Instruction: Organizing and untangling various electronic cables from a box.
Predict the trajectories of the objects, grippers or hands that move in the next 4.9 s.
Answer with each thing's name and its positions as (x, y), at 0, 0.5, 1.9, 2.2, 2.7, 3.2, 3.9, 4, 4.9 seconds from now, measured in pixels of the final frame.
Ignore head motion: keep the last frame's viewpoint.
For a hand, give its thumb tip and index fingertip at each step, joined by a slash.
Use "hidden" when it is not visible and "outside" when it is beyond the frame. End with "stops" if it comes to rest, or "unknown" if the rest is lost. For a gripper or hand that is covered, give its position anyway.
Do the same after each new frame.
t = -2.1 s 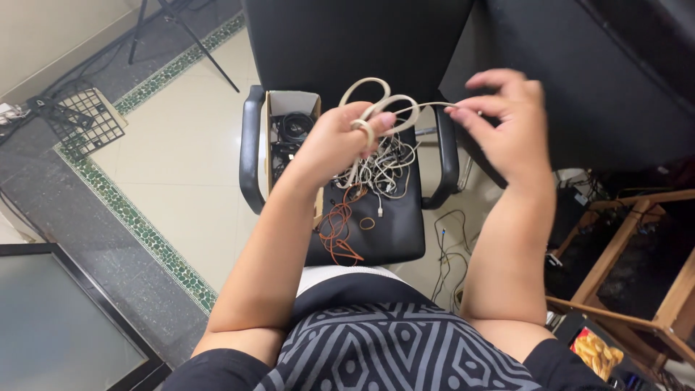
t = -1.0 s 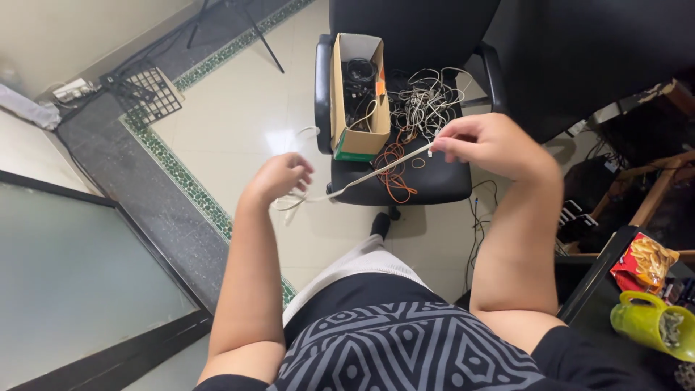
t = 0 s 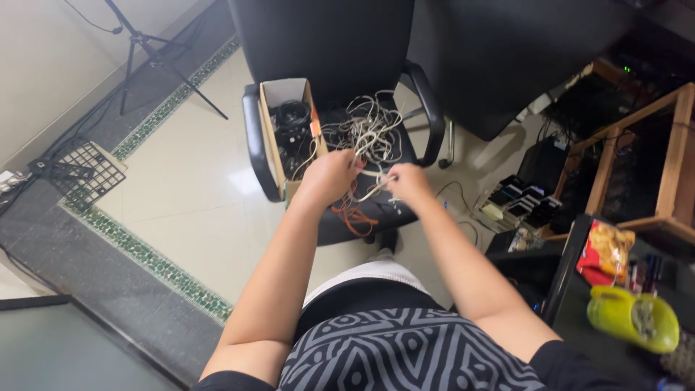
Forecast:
white flat cable: (369, 176) (390, 201) (386, 209) stops
beige flat cable: hidden hidden outside outside outside (390, 14) (282, 33) (277, 41) (366, 176)
left hand: (359, 168)/(356, 168) (376, 188)/(372, 183) outside outside outside (395, 9)/(400, 39) outside/(310, 12) outside (381, 192)/(373, 190)
right hand: (382, 181)/(387, 178) (413, 179)/(409, 170) (462, 11)/outside (409, 73)/(402, 81) outside (454, 39)/(438, 21) (427, 77)/(428, 85) (434, 64)/(434, 85) (398, 148)/(393, 142)

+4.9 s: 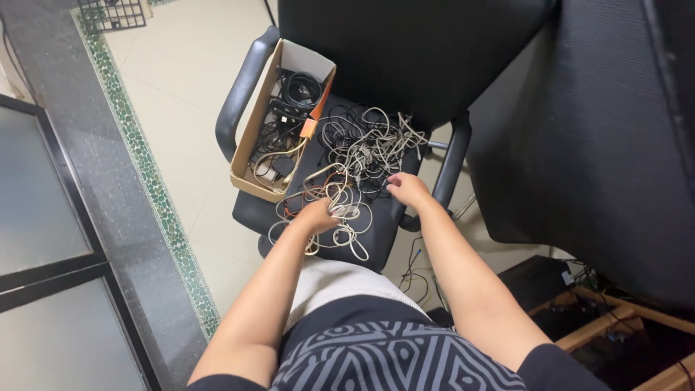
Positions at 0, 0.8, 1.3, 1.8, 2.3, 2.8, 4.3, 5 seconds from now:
beige flat cable: (335, 198) (312, 159) (315, 156) (321, 151) (325, 176) (324, 189) (348, 211) (348, 211)
long off-white flat cable: hidden hidden hidden hidden hidden hidden (353, 12) (511, 4)
tangle of black and white cables: (371, 147) (371, 136) (383, 139) (383, 133) (383, 133) (381, 131) (399, 136) (404, 141)
left hand: (336, 223)/(332, 216) (322, 180)/(320, 177) (324, 173)/(323, 169) (331, 168)/(332, 165) (330, 212)/(325, 189) (349, 210)/(344, 202) outside outside
right hand: (388, 189)/(390, 179) (403, 132)/(405, 128) (410, 163)/(408, 152) (365, 172)/(356, 165) (359, 171)/(360, 164) (400, 137)/(395, 137) (433, 107)/(438, 110) (439, 67)/(430, 63)

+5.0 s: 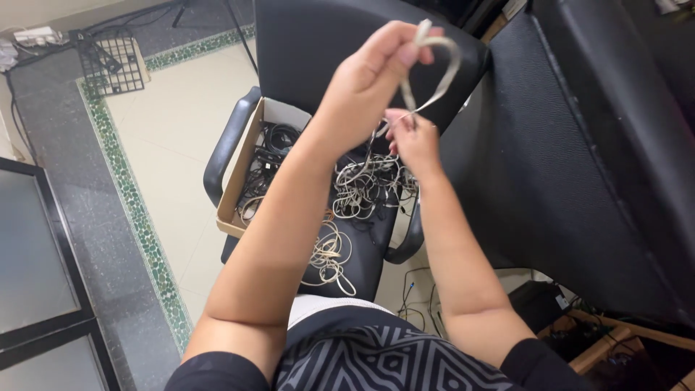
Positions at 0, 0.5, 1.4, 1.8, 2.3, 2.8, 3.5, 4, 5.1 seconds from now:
long off-white flat cable: (429, 71) (392, 69) (408, 64) (374, 142) (402, 109) (359, 107) (324, 103) (342, 112) (178, 165)
tangle of black and white cables: (369, 179) (368, 179) (372, 188) (372, 187) (365, 212) stops
thin black cable: hidden hidden hidden hidden hidden hidden (397, 112) (359, 175) (479, 122)
left hand: (414, 51)/(427, 51) (365, 75)/(373, 78) (334, 35)/(352, 46) (363, 113)/(356, 105) (385, 76)/(394, 96) (368, 8)/(420, 29) (341, 60)/(344, 18) (401, 50)/outside (141, 141)/(149, 132)
right hand: (393, 117)/(386, 114) (415, 120)/(405, 128) (424, 85)/(408, 102) (416, 108)/(408, 96) (430, 102)/(452, 78) (368, 153)/(369, 148) (420, 127)/(415, 130) (347, 173)/(346, 143) (497, 129)/(481, 142)

